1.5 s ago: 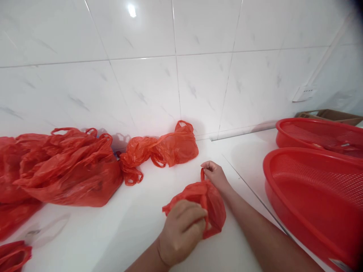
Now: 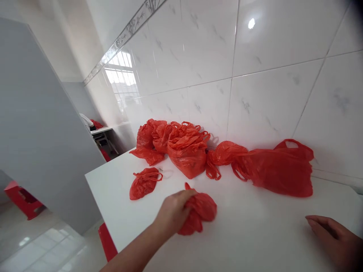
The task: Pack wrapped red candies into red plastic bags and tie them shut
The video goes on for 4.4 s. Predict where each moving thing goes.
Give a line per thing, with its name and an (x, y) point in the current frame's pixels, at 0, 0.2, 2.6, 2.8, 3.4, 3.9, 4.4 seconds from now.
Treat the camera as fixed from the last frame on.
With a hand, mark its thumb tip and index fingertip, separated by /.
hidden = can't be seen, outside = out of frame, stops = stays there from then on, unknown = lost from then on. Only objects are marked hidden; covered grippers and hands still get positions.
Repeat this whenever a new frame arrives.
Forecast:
red plastic bag: (197, 210) (167, 190) (156, 194) stops
red plastic bag: hidden hidden (176, 151) (223, 184) (249, 224) (238, 200) (243, 202)
left hand: (184, 207)/(199, 195) (167, 193)/(165, 174) (163, 160)/(161, 160) (209, 206)/(210, 215) (244, 218)/(233, 198) (222, 193)/(218, 189) (213, 199)/(223, 186)

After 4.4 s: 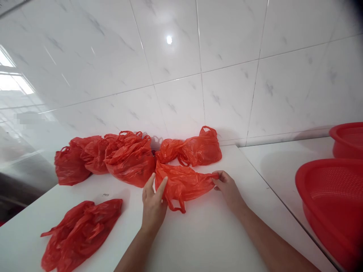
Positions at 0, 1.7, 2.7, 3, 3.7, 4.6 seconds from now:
red plastic bag: (183, 185) (196, 197) (203, 217) (206, 218) (203, 216) (204, 215)
left hand: (162, 197)/(166, 180) (151, 189)/(151, 185) (182, 208)/(183, 198) (185, 224)/(190, 221) (207, 249)/(207, 254) (192, 220)/(191, 192)

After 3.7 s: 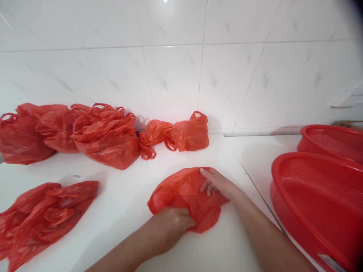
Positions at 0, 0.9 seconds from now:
left hand: (189, 228)/(189, 232) (175, 202)/(176, 176)
right hand: (200, 168)/(200, 176) (189, 197)/(187, 177)

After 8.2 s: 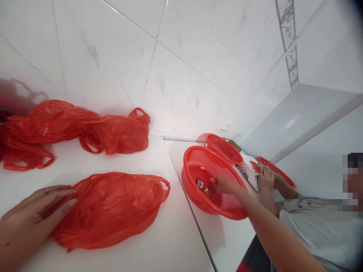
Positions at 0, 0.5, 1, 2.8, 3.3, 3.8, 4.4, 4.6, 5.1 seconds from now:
handful of red wrapped candies: hidden hidden (210, 170) (116, 204) stops
dark red wrapped candy with white label: (200, 184) (200, 184) (200, 184) hidden hidden hidden (163, 181) (143, 189) (130, 208)

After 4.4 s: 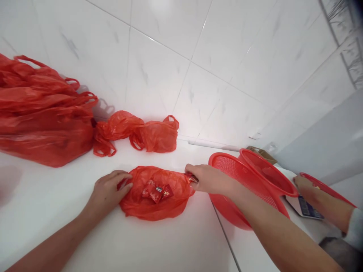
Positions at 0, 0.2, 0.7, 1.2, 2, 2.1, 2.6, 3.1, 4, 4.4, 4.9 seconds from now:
dark red wrapped candy with white label: (192, 178) (175, 182) (166, 195) (166, 195) (166, 195) (163, 194) (170, 178) (156, 184) (145, 179) (151, 199) (150, 199)
red plastic colander basket: (245, 190) (245, 190) (245, 190) (253, 202) (242, 197) stops
left hand: (130, 182)/(132, 178) (130, 183)/(132, 178) (131, 183)/(131, 178) (130, 183)/(130, 177) (128, 181)/(131, 175) (128, 181)/(131, 174) (130, 181)/(134, 170) (143, 197)/(153, 183) (136, 190)/(139, 175) (142, 200)/(151, 188) (145, 199)/(149, 197)
right hand: (197, 182)/(191, 179) (178, 189)/(173, 180) (216, 196)/(212, 181) (241, 236)/(226, 208) (178, 200)/(173, 189) (170, 197)/(167, 184) (169, 182)/(166, 179) (170, 187)/(165, 179) (177, 187)/(174, 176) (163, 206)/(168, 206) (157, 222)/(166, 230)

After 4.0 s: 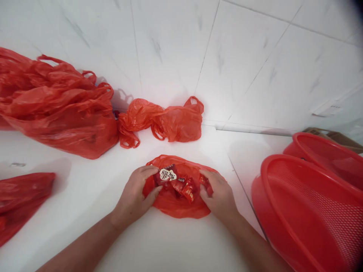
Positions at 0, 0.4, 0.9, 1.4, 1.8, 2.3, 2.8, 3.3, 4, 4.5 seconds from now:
handful of red wrapped candies: (185, 188) (185, 188) (185, 188) (189, 191) (188, 191) (193, 191) (192, 193) (191, 194) (189, 189) (189, 190)
dark red wrapped candy with white label: (167, 175) (175, 196) (174, 196) (178, 198) (178, 199) (175, 197) hidden hidden (175, 198) (175, 198)
left hand: (158, 186)/(159, 172) (165, 196)/(174, 185) (168, 196)/(173, 193) (175, 204)/(183, 190) (177, 203)/(183, 195) (185, 199)/(187, 187) (186, 190)/(189, 196) (190, 197)/(188, 205) (171, 181)/(180, 175) (167, 185)/(179, 168)
right hand: (204, 184)/(200, 172) (189, 206)/(194, 206) (183, 226)/(193, 234) (202, 185)/(198, 183) (203, 188)/(197, 183) (202, 191)/(196, 182) (196, 194)/(195, 191) (198, 200)/(199, 211) (205, 182)/(203, 183) (194, 201)/(196, 202)

